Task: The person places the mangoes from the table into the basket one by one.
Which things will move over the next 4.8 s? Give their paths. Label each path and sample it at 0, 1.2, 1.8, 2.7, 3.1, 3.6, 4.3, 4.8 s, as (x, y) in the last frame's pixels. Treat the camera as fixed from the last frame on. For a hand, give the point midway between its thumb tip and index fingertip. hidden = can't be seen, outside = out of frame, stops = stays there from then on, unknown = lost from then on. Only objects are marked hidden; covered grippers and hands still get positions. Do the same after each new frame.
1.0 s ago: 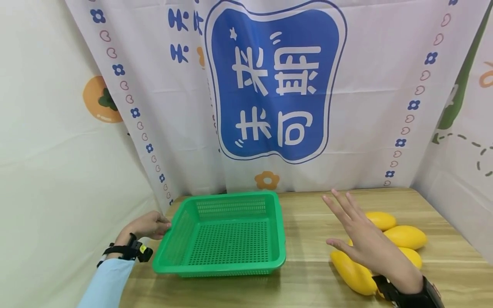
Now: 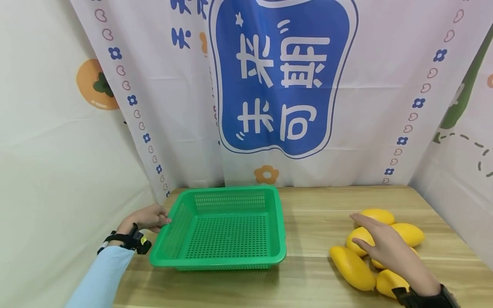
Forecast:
green plastic basket: (224, 229) (253, 243) (269, 250) stops
yellow mango: (352, 269) (352, 269) (352, 269) (352, 269) (356, 271) (357, 273) (361, 265) (371, 255)
left hand: (158, 220) (183, 232) (196, 240) (202, 242) (200, 242) (199, 242) stops
right hand: (344, 228) (354, 245) (351, 251) (342, 259) (341, 263) (334, 260) (349, 250) (363, 242)

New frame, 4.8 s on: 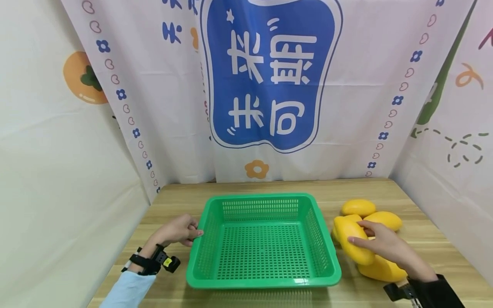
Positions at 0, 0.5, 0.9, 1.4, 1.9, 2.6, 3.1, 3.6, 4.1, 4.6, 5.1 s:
yellow mango: (354, 240) (350, 233) (340, 226) (327, 223) (312, 228) (300, 238) (296, 243) (294, 249) (292, 253) stops
right hand: (347, 230) (342, 223) (331, 216) (317, 214) (302, 223) (288, 235) (284, 239) (281, 245) (278, 250) (277, 253) (277, 255)

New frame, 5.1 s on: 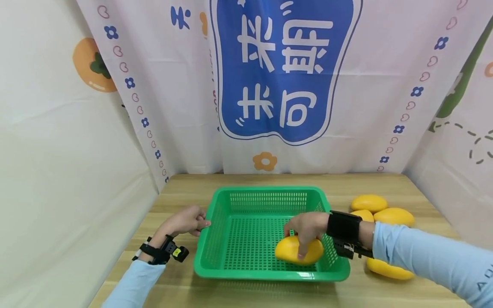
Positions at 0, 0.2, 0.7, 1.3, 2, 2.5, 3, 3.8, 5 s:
yellow mango: (299, 250) (300, 251) (302, 258) stops
right hand: (285, 249) (286, 249) (289, 256) (291, 255) (298, 248) (317, 233) (344, 235) (377, 245) (387, 256)

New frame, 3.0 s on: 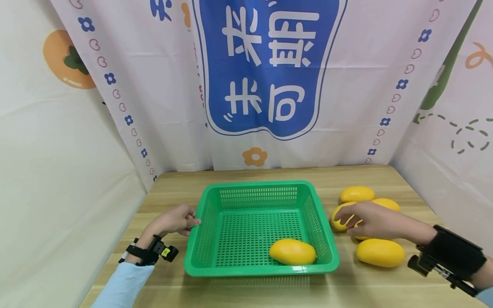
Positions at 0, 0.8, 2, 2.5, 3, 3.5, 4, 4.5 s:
yellow mango: (380, 252) (380, 252) (381, 255) (382, 259) (382, 262) (382, 263) (382, 261) (385, 257)
right hand: (333, 229) (365, 237) (374, 247) (373, 252) (371, 255) (370, 257) (371, 254) (376, 249)

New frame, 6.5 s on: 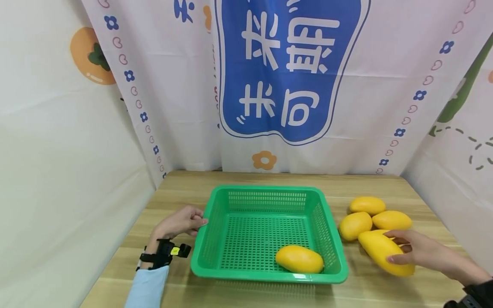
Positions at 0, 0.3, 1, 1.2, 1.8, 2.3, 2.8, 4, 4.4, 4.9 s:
yellow mango: (386, 253) (382, 250) (374, 240) (372, 237) (353, 229) (346, 227) (336, 224) (312, 219) (305, 218) (298, 219)
right hand: (379, 245) (374, 243) (366, 233) (363, 230) (344, 222) (338, 220) (327, 219) (303, 213) (296, 213) (288, 214)

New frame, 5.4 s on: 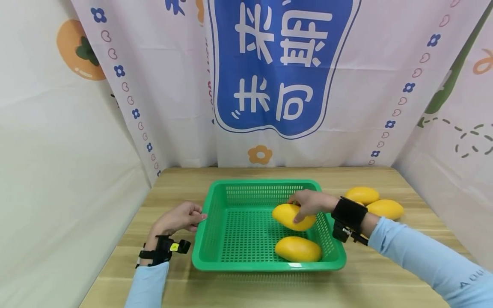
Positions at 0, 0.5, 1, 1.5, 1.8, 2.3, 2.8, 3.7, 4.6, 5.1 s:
yellow mango: (293, 216) (292, 222) (292, 225) (292, 226) (294, 227) (295, 226) stops
right hand: (283, 211) (280, 218) (279, 220) (280, 222) (282, 222) (279, 220) (283, 213) (321, 200) (357, 210) (364, 217)

